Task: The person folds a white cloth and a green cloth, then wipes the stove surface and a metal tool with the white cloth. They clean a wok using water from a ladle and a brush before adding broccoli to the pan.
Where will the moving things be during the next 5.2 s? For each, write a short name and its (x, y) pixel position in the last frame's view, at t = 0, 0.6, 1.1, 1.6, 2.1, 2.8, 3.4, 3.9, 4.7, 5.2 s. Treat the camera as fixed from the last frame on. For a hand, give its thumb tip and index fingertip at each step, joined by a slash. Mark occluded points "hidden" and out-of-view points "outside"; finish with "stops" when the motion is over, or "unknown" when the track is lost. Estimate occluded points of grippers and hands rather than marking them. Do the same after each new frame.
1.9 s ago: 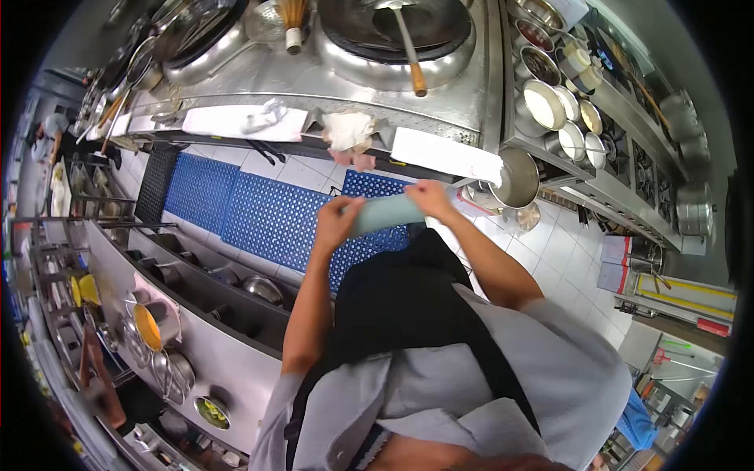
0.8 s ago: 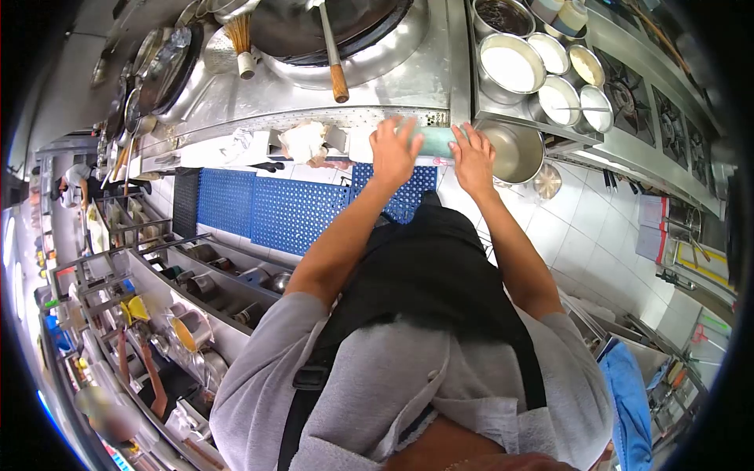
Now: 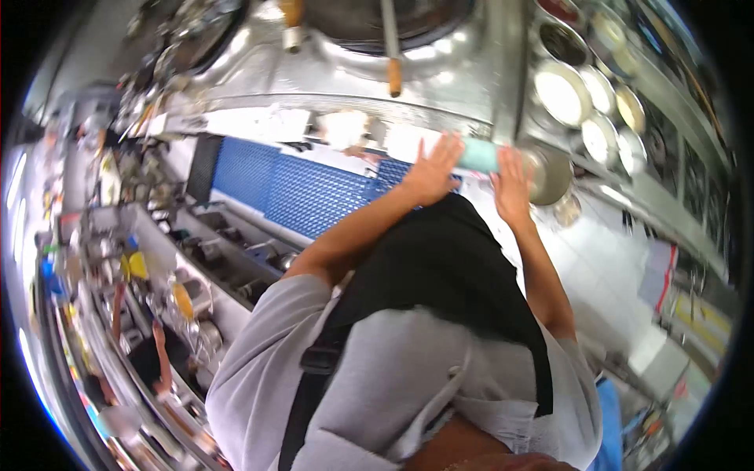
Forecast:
green cloth: (477, 154) (453, 149) stops
long metal ladle with wooden handle: (390, 35) (385, 21) outside outside outside outside (485, 57) (351, 9) stops
bamboo wok brush: (291, 21) (291, 21) (291, 21) (291, 21) (289, 19) (256, 42) (228, 18) outside (393, 3) (374, 21)
left hand: (459, 180)/(462, 143) (311, 119)/(301, 103) (226, 67)/(213, 64) (264, 50)/(252, 46) (293, 39)/(294, 46) (240, 69)/(239, 75) (241, 48)/(239, 51) (314, 33)/(331, 23) (253, 83)/(250, 73) (260, 83)/(254, 75)
right hand: (500, 170)/(509, 148) (380, 51)/(387, 51) outside outside outside (321, 0)/outside (484, 137)/(501, 112) (358, 22)/outside outside (378, 8)/outside

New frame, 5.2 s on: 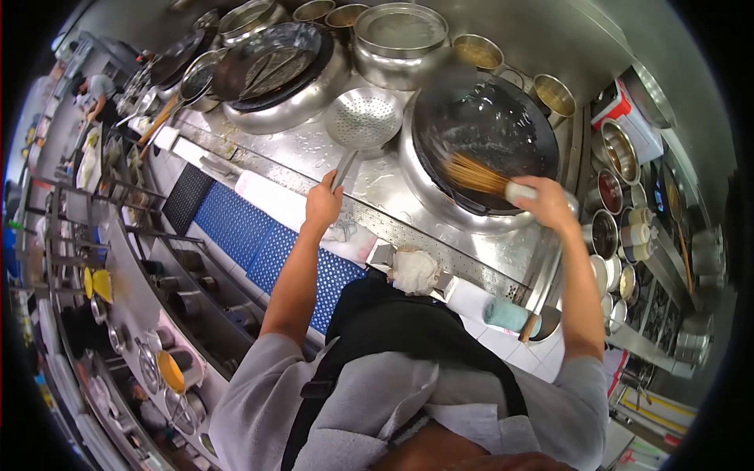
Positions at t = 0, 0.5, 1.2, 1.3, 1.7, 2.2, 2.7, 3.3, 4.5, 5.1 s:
long metal ladle with wooden handle: (551, 271) (551, 271) (554, 256) (554, 256) (551, 163) (384, 54) (313, 89) (377, 53) (605, 239) (570, 257)
bamboo wok brush: (487, 180) (498, 143) (525, 270) (525, 270) (525, 270) (525, 270) (525, 270) (525, 270) (525, 270) (541, 263)
perforated metal skimmer: (362, 122) (363, 114) (365, 105) (364, 106) (361, 104) (362, 102) (367, 104) (360, 107) stops
left hand: (340, 188)/(333, 172) (346, 161)/(340, 173) (339, 156)/(336, 162) (338, 156)/(337, 161) (329, 151)/(332, 156) (327, 143)/(329, 154) (347, 131)/(341, 146) (327, 154)/(322, 149) (486, 127)/(473, 146) (486, 218)/(478, 216)
right hand: (518, 197)/(518, 177) (518, 179)/(527, 162) (534, 306)/(543, 306) (537, 308)/(544, 310) (550, 222)/(558, 216) (413, 70)/(413, 71) (392, 130)/(392, 123) (413, 98)/(422, 80) (556, 294)/(575, 267) (527, 294)/(540, 279)

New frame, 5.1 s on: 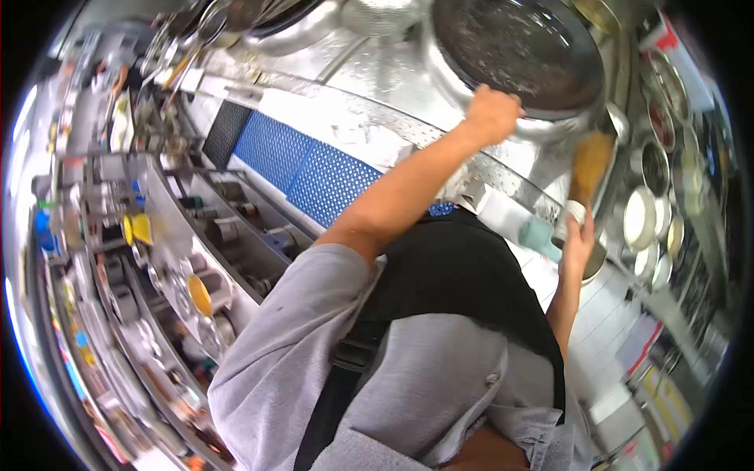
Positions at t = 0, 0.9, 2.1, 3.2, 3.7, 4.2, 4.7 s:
long metal ladle with wooden handle: (611, 147) (611, 147) (611, 147) (611, 147) (611, 147) (621, 209) (637, 160)
bamboo wok brush: (586, 183) (571, 42) (605, 26) outside (586, 181) (569, 180) (569, 180)
black wok: (516, 49) (517, 43) (522, 46) (498, 18) (525, 65) (513, 69) (519, 45)
left hand: (518, 114)/(509, 113) (524, 112)/(510, 111) (523, 144)/(503, 141) (500, 120)/(483, 137) (523, 123)/(507, 120) (530, 116)/(507, 113) (371, 31)/(347, 22)
right hand: (567, 212)/(583, 200) (584, 64)/(584, 52) (641, 100)/(653, 76) outside (580, 223)/(592, 215) (580, 245)/(594, 240) (595, 217)/(600, 217)

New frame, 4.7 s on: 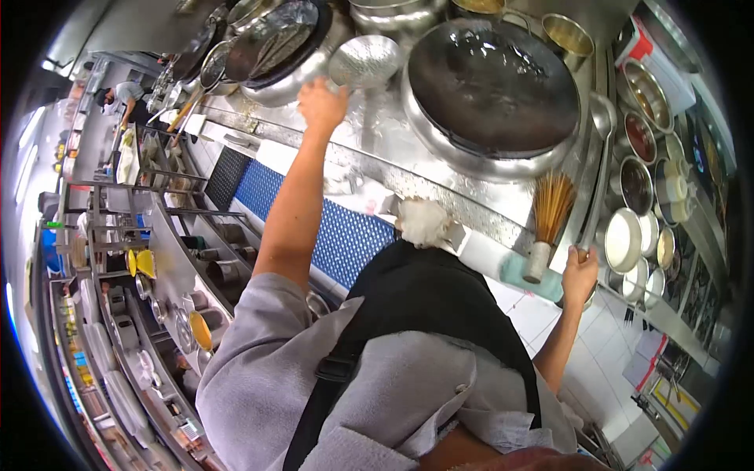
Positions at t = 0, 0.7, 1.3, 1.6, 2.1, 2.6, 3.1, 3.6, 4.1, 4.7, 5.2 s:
long metal ladle with wooden handle: (597, 188) (400, 2) (368, 12) (397, 4) (441, 26) (475, 38) (391, 5) (468, 77) (439, 3) (458, 46) (474, 94)
perforated metal skimmer: (362, 66) (349, 86) (341, 38) (348, 72) (364, 89) stops
black wok: (494, 87) (494, 87) (494, 87) (494, 87) (494, 87) (494, 87) (492, 82) (487, 80) (478, 85) stops
left hand: (349, 89)/(328, 81) (325, 143)/(328, 146) (314, 81)/(312, 82) (319, 126)/(319, 120) (335, 145)/(326, 137) (325, 145)/(311, 128) (471, 154)/(477, 148) (476, 151)/(472, 157) (447, 162)/(448, 148) (266, 335)/(266, 331) (247, 407)/(251, 402)
right hand: (573, 247)/(579, 246) (403, 25)/(404, 26) (376, 42)/(380, 33) (399, 23)/(403, 21) (465, 48)/(461, 51) (478, 94)/(490, 74) (395, 15)/(396, 17) (480, 111)/(480, 105) (451, 35)/(452, 20) (423, 4)/(422, 8) (495, 123)/(494, 130)

